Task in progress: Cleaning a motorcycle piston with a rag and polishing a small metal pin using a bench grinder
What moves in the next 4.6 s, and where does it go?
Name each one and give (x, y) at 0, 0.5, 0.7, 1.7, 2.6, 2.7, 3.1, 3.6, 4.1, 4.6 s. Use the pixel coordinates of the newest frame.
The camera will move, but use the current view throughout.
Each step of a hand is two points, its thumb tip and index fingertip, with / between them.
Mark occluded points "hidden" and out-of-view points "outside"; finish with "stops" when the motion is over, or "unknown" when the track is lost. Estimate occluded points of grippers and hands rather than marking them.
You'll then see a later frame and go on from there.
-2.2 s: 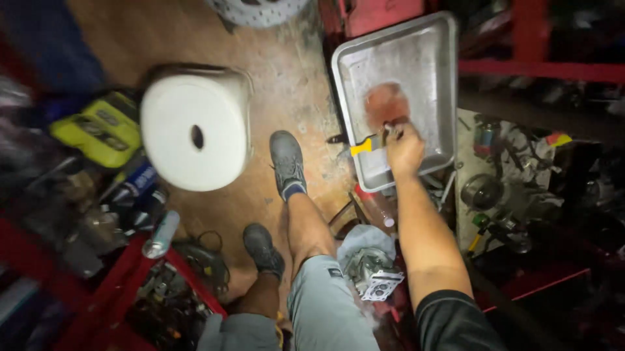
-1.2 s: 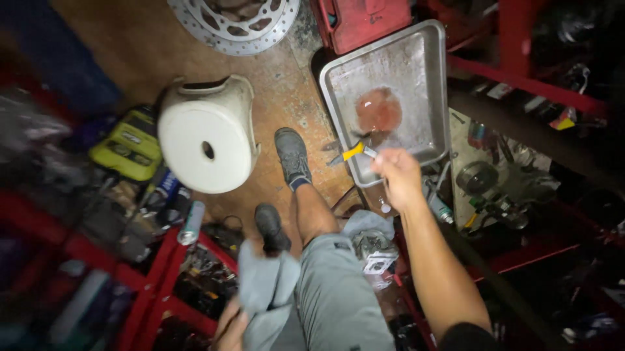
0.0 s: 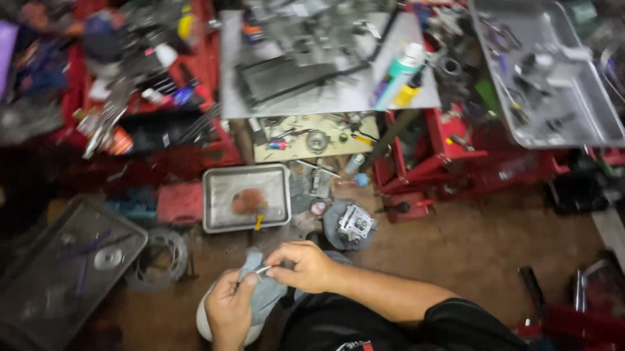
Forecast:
grey-blue rag: (262, 288) (330, 225) (338, 219) (288, 193) (329, 234) (346, 239) (395, 237) (389, 229) (408, 273) (460, 331)
small metal piston pin: (263, 270) (333, 209) (338, 205) hidden (332, 232) hidden hidden hidden hidden hidden
left hand: (252, 277)/(252, 276) (324, 214)/(323, 211) (333, 207)/(332, 201) (278, 218)/(283, 207) (321, 227)/(327, 220) (343, 230)/(348, 223) (392, 236)/(395, 233) (361, 228)/(369, 220) (379, 259)/(389, 254) (438, 301)/(448, 299)
right hand: (268, 273)/(269, 265) (338, 206)/(331, 201) (347, 199)/(338, 196) (300, 222)/(304, 219) (353, 244)/(351, 232) (365, 240)/(357, 225) (402, 244)/(400, 234) (413, 245)/(411, 237) (425, 294)/(428, 285) outside

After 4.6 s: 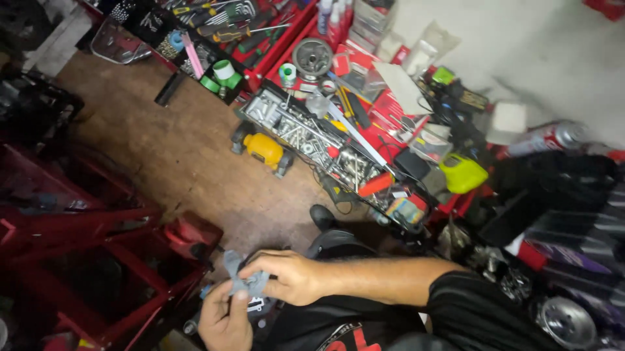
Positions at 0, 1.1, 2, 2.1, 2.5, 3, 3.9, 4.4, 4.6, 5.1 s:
grey-blue rag: (246, 280) (373, 184) (311, 284) (304, 296) (278, 333) outside (271, 338) outside (280, 339) (276, 339)
small metal piston pin: hidden (375, 184) (293, 269) (287, 281) (257, 322) (242, 339) (255, 324) (248, 342) outside hidden
silver motorcycle piston: (317, 103) (321, 95) (259, 284) (251, 300) (212, 335) (214, 336) (218, 340) (225, 339) (226, 345) (245, 340)
left hand: (242, 292)/(232, 284) (309, 107)/(328, 92) (242, 289)/(248, 267) (234, 308)/(236, 283) (217, 341)/(198, 313) (209, 340)/(195, 322) (223, 346)/(198, 330) (225, 347)/(208, 321) outside/(214, 321) (240, 350)/(234, 319)
right hand: (255, 287)/(242, 274) (384, 191)/(384, 182) (312, 272)/(305, 255) (306, 285)/(300, 266) (277, 327)/(268, 309) (255, 343)/(255, 332) (263, 324)/(263, 323) outside/(239, 324) (292, 325)/(236, 290) (277, 341)/(237, 312)

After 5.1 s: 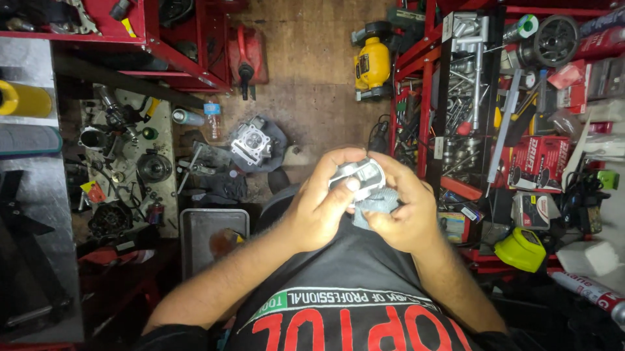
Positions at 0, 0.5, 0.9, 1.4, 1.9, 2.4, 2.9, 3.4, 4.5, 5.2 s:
grey-blue rag: (376, 207) (399, 208) (368, 238) (361, 232) (364, 238) (360, 240) (362, 234) (381, 213) (379, 208) (369, 221)
silver motorcycle piston: (357, 179) (360, 174) (357, 175) (356, 173) (353, 176) (357, 179) (360, 173) (366, 159) (359, 135) (346, 140)
left hand: (352, 182)/(360, 155) (357, 182)/(366, 147) (352, 178)/(360, 156) (349, 176)/(355, 155) (348, 179)/(354, 159) (345, 177)/(357, 156) (349, 174)/(361, 154) (367, 173)/(366, 136) (355, 146)/(352, 102) (332, 140)/(336, 118)
right hand: (367, 208)/(373, 154) (396, 211)/(408, 143) (366, 228)/(365, 196) (357, 232)/(366, 192) (359, 233)/(365, 206) (353, 235)/(362, 203) (359, 229)/(367, 195) (374, 215)/(366, 186) (383, 212)/(364, 159) (353, 227)/(349, 187)

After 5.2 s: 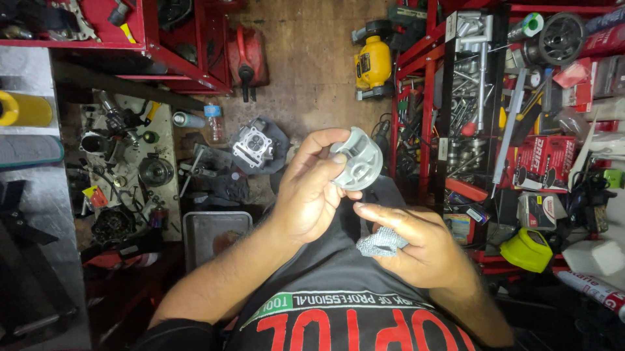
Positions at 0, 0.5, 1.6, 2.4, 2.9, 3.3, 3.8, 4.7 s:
grey-blue rag: (381, 242) (380, 246) (374, 229) (378, 233) (395, 224) (393, 222) (378, 199) (537, 101)
small metal piston pin: hidden (349, 169) (352, 144) hidden hidden (375, 175) (420, 147) (486, 106)
silver motorcycle piston: (356, 160) (351, 165) (350, 146) (349, 159) (353, 163) (357, 167) (362, 169) (493, 89)
left hand: (343, 160)/(346, 137) (337, 165)/(349, 143) (336, 150)/(338, 136) (348, 165)/(332, 142) (345, 165)/(335, 145) (356, 172)/(339, 152) (355, 175)/(341, 163) (473, 107)/(472, 87)
right hand: (365, 247)/(360, 207) (363, 250)/(359, 210) (365, 236)/(360, 191) (361, 243)/(359, 194) (381, 236)/(384, 182) (382, 238)/(380, 181) (381, 195)/(382, 173) (499, 111)/(503, 104)

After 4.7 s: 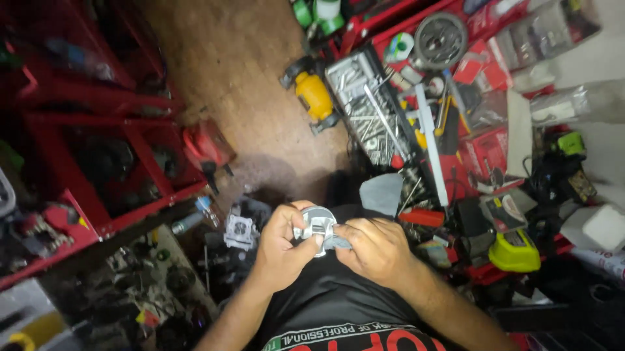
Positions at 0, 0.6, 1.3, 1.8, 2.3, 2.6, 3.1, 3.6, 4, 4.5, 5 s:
grey-blue rag: (369, 210) (329, 117) (230, 74) (229, 30) (255, 54) (260, 67) (268, 56) (275, 54) (276, 54) (278, 57) (278, 59)
small metal piston pin: (324, 237) hidden hidden hidden (274, 99) (298, 99) (282, 90) (281, 66) stops
silver motorcycle piston: (315, 230) (300, 74) outside outside hidden hidden hidden hidden hidden hidden hidden
left hand: (318, 237)/(302, 230) (295, 80)/(288, 65) outside outside (257, 56)/(260, 55) (261, 64)/(261, 59) (268, 62)/(268, 56) (282, 63)/(285, 64) (282, 62)/(286, 64) (284, 66)/(287, 69) (285, 68)/(288, 71)
right hand: (337, 237)/(338, 230) (329, 109)/(338, 103) (255, 65)/(270, 67) (235, 42)/(244, 54) (277, 95)/(278, 98) (298, 96)/(307, 104) (282, 89)/(281, 91) (279, 62)/(280, 64) (281, 64)/(282, 65) (283, 68)/(285, 68) (284, 71)/(285, 71)

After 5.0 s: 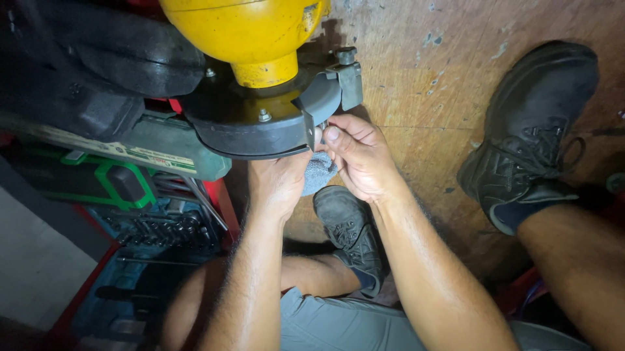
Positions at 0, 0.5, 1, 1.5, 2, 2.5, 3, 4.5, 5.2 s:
left hand: (311, 133)/(307, 115) (308, 130)/(304, 117) (314, 131)/(310, 121) (315, 125)/(309, 115) (319, 123)/(313, 119) (311, 130)/(308, 128) (315, 130)/(308, 127) (315, 129)/(311, 125) (322, 131)/(311, 118)
right hand: (322, 129)/(316, 124) (322, 125)/(317, 123) (322, 121)/(315, 121) (317, 120)/(312, 117) (317, 124)/(316, 116) (319, 121)/(317, 122) (327, 120)/(323, 127) (326, 130)/(327, 119) (328, 124)/(327, 121)

